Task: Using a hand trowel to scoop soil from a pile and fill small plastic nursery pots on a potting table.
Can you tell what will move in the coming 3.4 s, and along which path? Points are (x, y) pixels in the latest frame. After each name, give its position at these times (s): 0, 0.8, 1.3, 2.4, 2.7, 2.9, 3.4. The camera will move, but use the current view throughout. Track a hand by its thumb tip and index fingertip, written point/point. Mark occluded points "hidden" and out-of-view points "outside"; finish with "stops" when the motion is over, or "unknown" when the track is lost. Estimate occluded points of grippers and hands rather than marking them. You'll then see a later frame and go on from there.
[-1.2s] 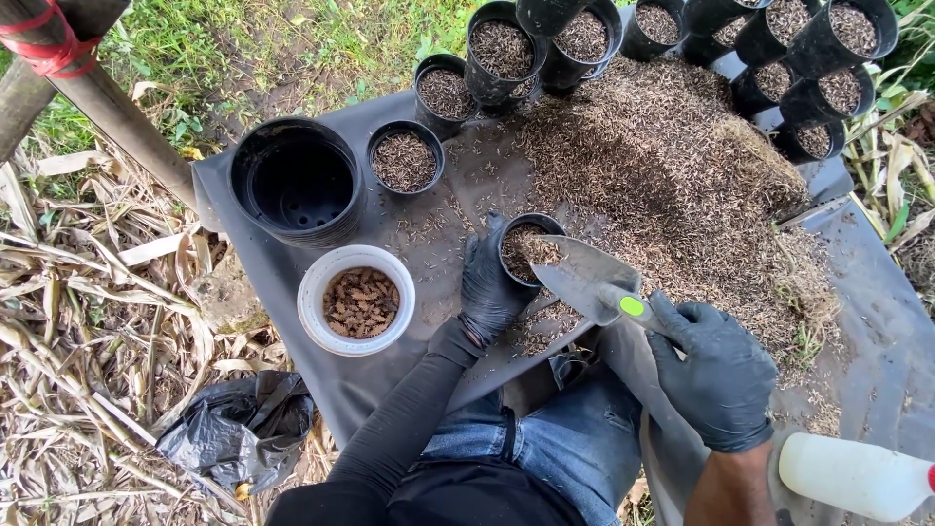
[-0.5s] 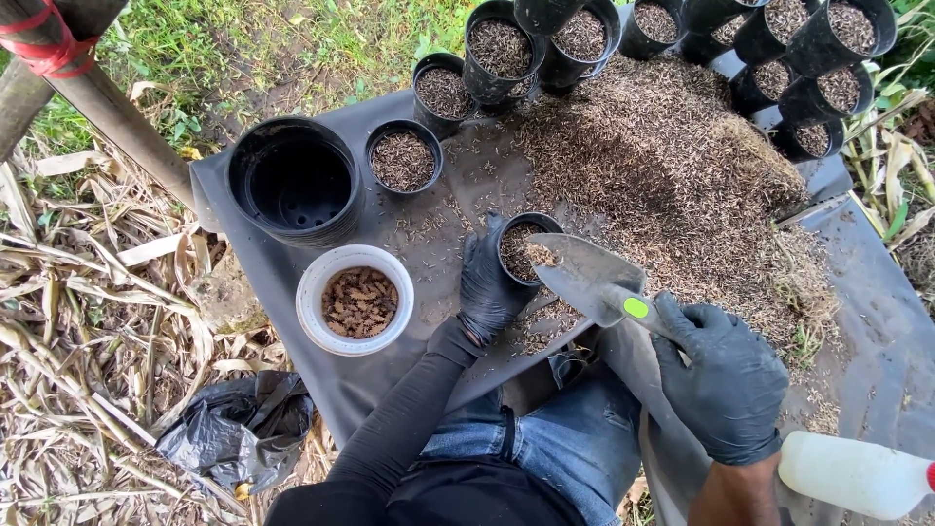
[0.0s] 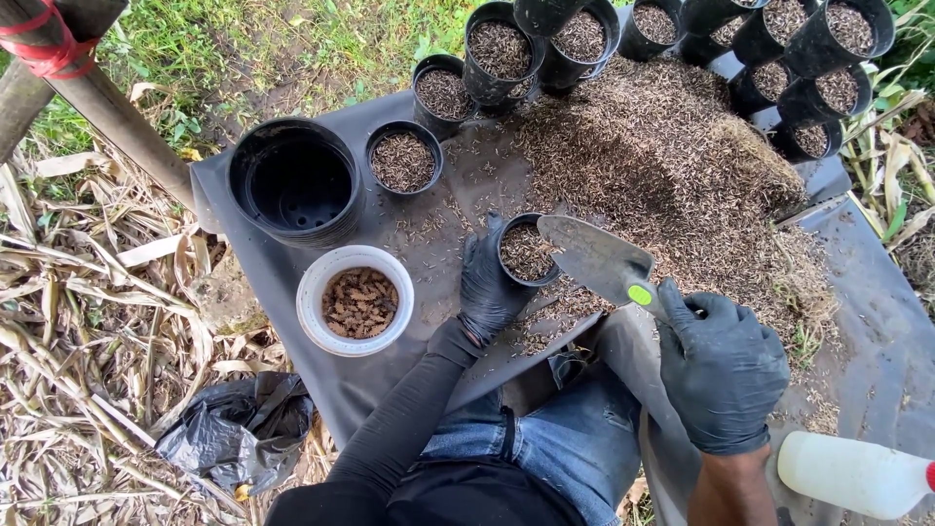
right hand: (655, 303)/(695, 301) (666, 313)/(689, 298) (657, 329)/(679, 313) (664, 328)/(674, 300) (660, 324)/(681, 307) (659, 324)/(680, 308) (663, 324)/(675, 299)

